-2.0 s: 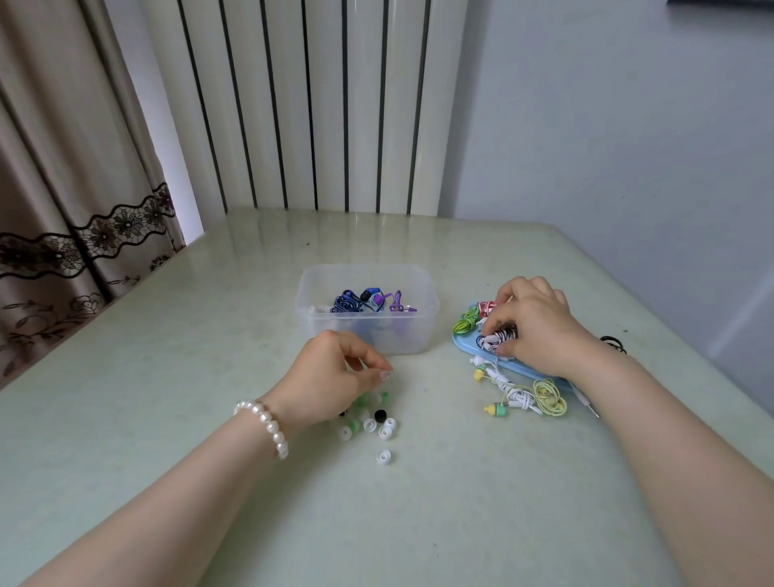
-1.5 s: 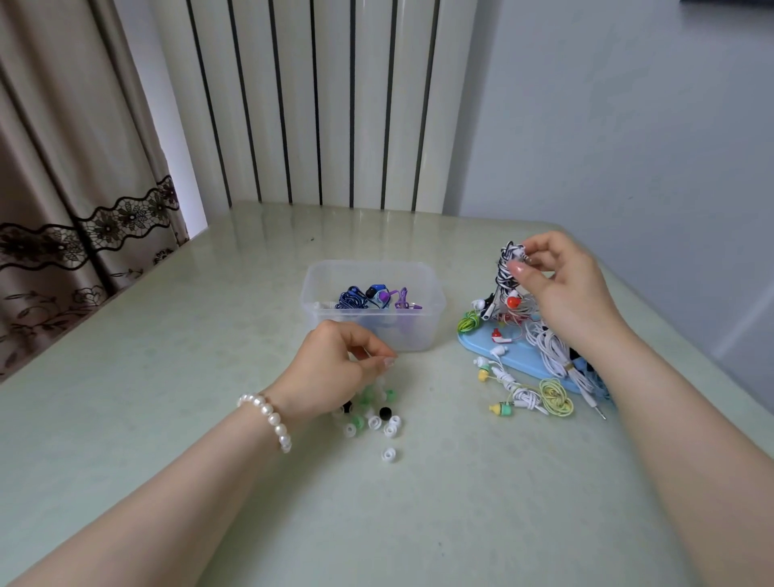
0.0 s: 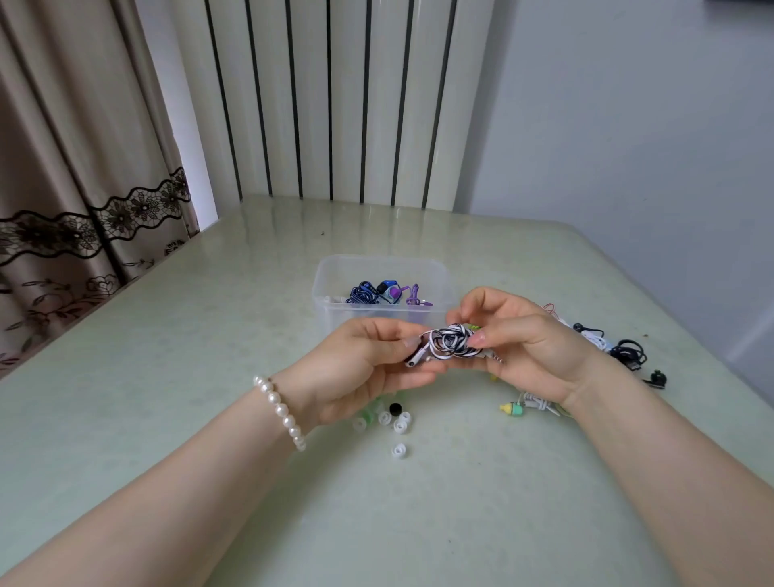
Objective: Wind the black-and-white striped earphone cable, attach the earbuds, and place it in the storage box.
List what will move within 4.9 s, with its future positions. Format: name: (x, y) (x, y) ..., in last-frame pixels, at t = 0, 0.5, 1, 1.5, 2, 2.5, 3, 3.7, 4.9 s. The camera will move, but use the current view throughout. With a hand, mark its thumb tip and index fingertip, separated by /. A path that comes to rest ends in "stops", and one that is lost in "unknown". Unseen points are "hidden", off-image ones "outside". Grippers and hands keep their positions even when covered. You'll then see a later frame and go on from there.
black-and-white striped earphones: (450, 343) (464, 376) (497, 387) (493, 401) (484, 385) (454, 382) (450, 386) stops
white silicone ear tip: (405, 418) (405, 418) (405, 418) (405, 415) (433, 351) (430, 344) (429, 344) (430, 352) (429, 342)
left hand: (419, 347)/(443, 341) (423, 343)/(427, 352) (419, 403)/(421, 402) (412, 409)/(412, 406) (428, 355)/(436, 349) (423, 354)/(433, 342) (424, 353)/(428, 341) (423, 350)/(430, 350) (418, 345)/(430, 342)
right hand: (469, 347)/(465, 322) (423, 354)/(423, 353) (452, 369)/(436, 355) (448, 373)/(437, 375) (452, 344)/(448, 345) (448, 344)/(436, 334) (436, 344)/(435, 336) (434, 348)/(435, 344) (428, 343)/(430, 337)

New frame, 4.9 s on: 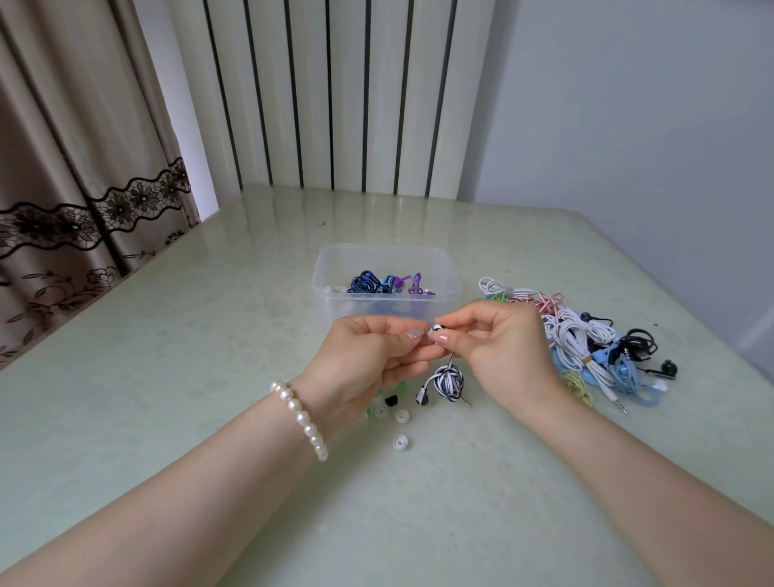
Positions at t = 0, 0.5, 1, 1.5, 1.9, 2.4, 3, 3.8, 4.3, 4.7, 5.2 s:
black-and-white striped earphones: (447, 380) (437, 376) (453, 375) (461, 388) (452, 371) (471, 349) (461, 376) (473, 372) (482, 375) (473, 370) (465, 372)
white silicone ear tip: (432, 332) (432, 330) (436, 324) (438, 334) (443, 309) (463, 289) (454, 308) (443, 331) (447, 340) (449, 347) (453, 357)
white silicone ear tip: (402, 415) (402, 415) (402, 415) (402, 415) (402, 415) (402, 415) (402, 415) (402, 417) (434, 347) (435, 332) (432, 329)
left hand: (420, 336)/(433, 332) (414, 332)/(425, 319) (435, 332)/(432, 328) (439, 344)/(431, 337) (432, 320)/(439, 321) (448, 380)/(444, 354) (431, 353)/(439, 362) (414, 413)/(426, 394) (432, 344)/(427, 344) (420, 341)/(430, 330) (422, 336)/(427, 333)
right hand: (430, 333)/(432, 326) (431, 333)/(431, 323) (443, 328)/(430, 324) (444, 339)/(431, 338) (457, 313)/(446, 305) (477, 293)/(478, 284) (427, 346)/(426, 331) (460, 327)/(447, 320) (446, 340)/(444, 332) (439, 332)/(443, 324) (436, 333)/(437, 321)

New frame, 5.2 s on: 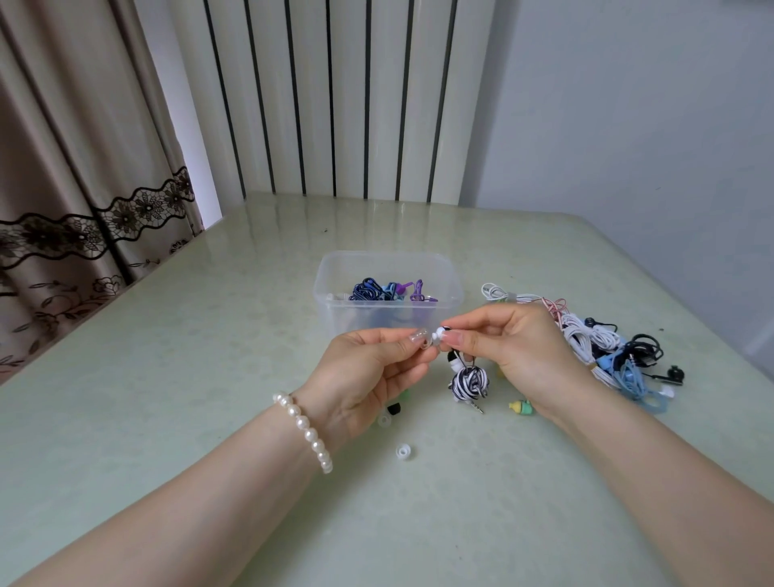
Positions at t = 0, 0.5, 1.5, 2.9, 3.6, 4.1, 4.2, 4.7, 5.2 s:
black-and-white striped earphones: (468, 380) (471, 382) (472, 384) (468, 366) (461, 371) (473, 378) (462, 379) (461, 331) (433, 252)
white silicone ear tip: (456, 364) (460, 364) (457, 369) hidden (443, 354) (453, 369) (445, 362) (443, 307) hidden
white silicone ear tip: (434, 336) (434, 341) (439, 344) (448, 318) (437, 320) (439, 331) (437, 326) (444, 271) (419, 219)
left hand: (424, 344)/(429, 340) (424, 344)/(434, 343) (431, 345)/(442, 344) (439, 332)/(454, 318) (428, 325)/(431, 310) (440, 340)/(438, 327) (435, 332)/(439, 322) (404, 290)/(408, 284) (396, 316)/(396, 332)
right hand: (439, 340)/(439, 328) (439, 340)/(439, 328) (442, 343)/(440, 338) (451, 318)/(448, 310) (448, 324)/(436, 316) (448, 342)/(439, 335) (444, 339)/(437, 329) (460, 286)/(456, 266) (425, 240)/(428, 212)

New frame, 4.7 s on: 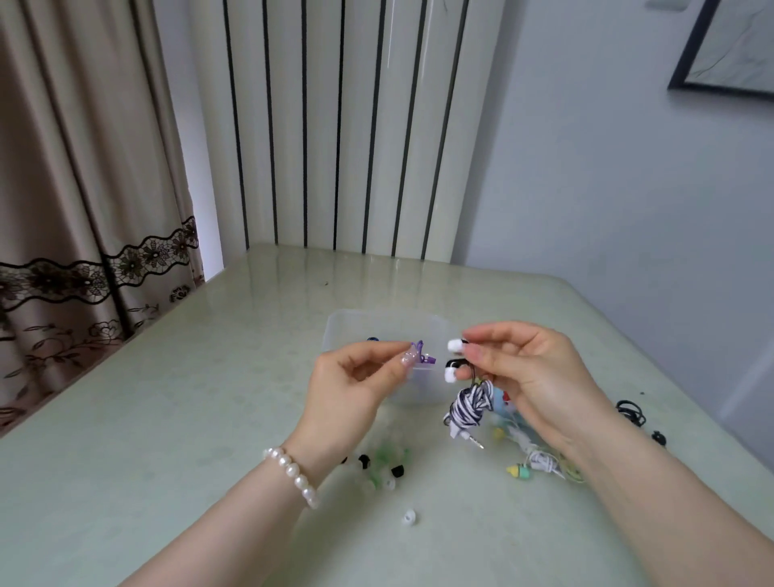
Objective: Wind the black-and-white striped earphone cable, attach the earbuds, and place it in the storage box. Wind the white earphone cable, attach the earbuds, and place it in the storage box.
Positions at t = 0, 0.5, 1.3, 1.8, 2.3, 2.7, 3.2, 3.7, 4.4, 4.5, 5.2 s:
black-and-white striped earphones: (469, 403) (436, 319) (420, 339) stops
white earphones: (537, 456) (537, 456) (537, 456) (536, 440) (529, 362) (515, 378) (482, 441) (471, 455) (476, 451) (476, 450) (475, 434)
yellow-green earphones: (520, 471) (520, 471) (520, 471) (563, 451) (543, 402) (510, 483) stops
white silicone ear tip: (453, 346) (423, 289) hidden hidden hidden hidden hidden hidden hidden hidden hidden
white silicone ear tip: hidden hidden hidden hidden hidden hidden (391, 423) (391, 423) (394, 421) (395, 423) (434, 402)
left hand: (413, 357)/(418, 353) (401, 378)/(402, 395) (417, 423)/(419, 429) (415, 418)/(416, 422) (416, 418)/(421, 423) (418, 420)/(421, 425) (399, 394)/(403, 396) (396, 398)/(398, 397) (396, 410)/(388, 406) (394, 411)/(392, 410) (432, 403)/(441, 402)
right hand: (466, 358)/(461, 338) (427, 306)/(431, 281) (506, 406)/(533, 403) (497, 409)/(519, 408) (517, 354)/(533, 357) (512, 364)/(519, 366) (462, 419)/(441, 402) (447, 421)/(426, 408) (452, 426)/(443, 409) (452, 420)/(444, 407) (453, 395)/(443, 383)

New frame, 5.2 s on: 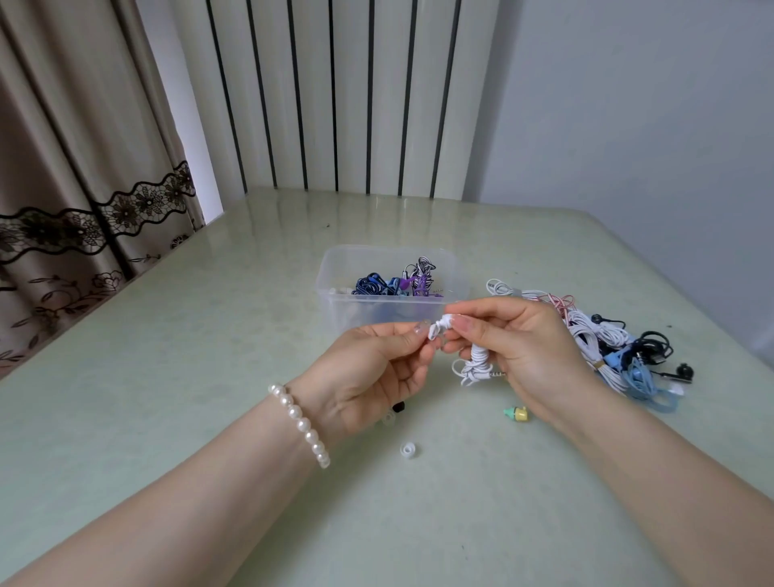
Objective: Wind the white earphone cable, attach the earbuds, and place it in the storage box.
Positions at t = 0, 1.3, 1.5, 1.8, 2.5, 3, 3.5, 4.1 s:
white earphones: (475, 362) (469, 375) (469, 375) (467, 376) (474, 377) (503, 382) (498, 390) (494, 386)
white silicone ear tip: (433, 333) (441, 332) (440, 331) (441, 332) (436, 327) (455, 355) (455, 380) (451, 376)
white silicone ear tip: (382, 368) (382, 368) (382, 368) (382, 368) (382, 368) (382, 368) (382, 365) (410, 332)
left hand: (432, 335)/(441, 333) (435, 337)/(451, 339) (433, 336)/(452, 337) (432, 338)/(451, 339) (429, 333)/(435, 328) (379, 323)/(379, 319) (384, 358)/(390, 354) (409, 334)/(403, 330)
right hand: (453, 324)/(443, 312) (446, 329)/(445, 322) (446, 326)/(445, 318) (446, 331)/(445, 324) (444, 329)/(436, 317) (455, 333)/(441, 319) (445, 347)/(442, 347) (445, 336)/(442, 337)

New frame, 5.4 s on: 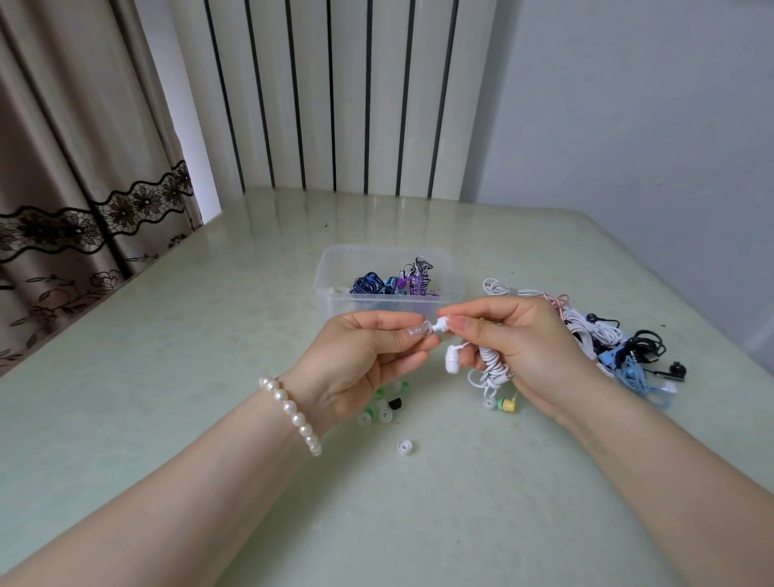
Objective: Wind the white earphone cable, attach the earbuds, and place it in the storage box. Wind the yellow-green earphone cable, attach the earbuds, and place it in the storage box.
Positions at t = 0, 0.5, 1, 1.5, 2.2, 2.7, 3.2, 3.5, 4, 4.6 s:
white earphones: (491, 369) (487, 374) (490, 382) (485, 368) (477, 260) (413, 291) (415, 307) stops
yellow-green earphones: (507, 404) (507, 404) (507, 404) (507, 404) (507, 404) (507, 404) (507, 404) (524, 387) (490, 377) (511, 368)
white silicone ear tip: (452, 367) (442, 357) (446, 356) (446, 301) (446, 232) hidden hidden hidden hidden hidden
white silicone ear tip: (432, 328) (434, 329) (439, 327) (449, 306) (444, 205) hidden hidden hidden hidden hidden
left hand: (424, 338)/(430, 325) (424, 336)/(431, 326) (432, 336)/(436, 327) (432, 323)/(447, 304) (395, 321)/(400, 315) (404, 345)/(410, 340) (405, 350)/(409, 345) (402, 353)/(409, 345) (414, 374)/(419, 371) (413, 353)/(419, 349)
right hand: (448, 327)/(435, 322) (442, 325)/(438, 320) (446, 320)/(443, 318) (452, 302)/(451, 293) (454, 222)/(450, 198) (407, 279)/(394, 255) (539, 373)/(512, 352) (499, 406)/(484, 381) (485, 371)/(483, 374) (479, 312)/(478, 317)

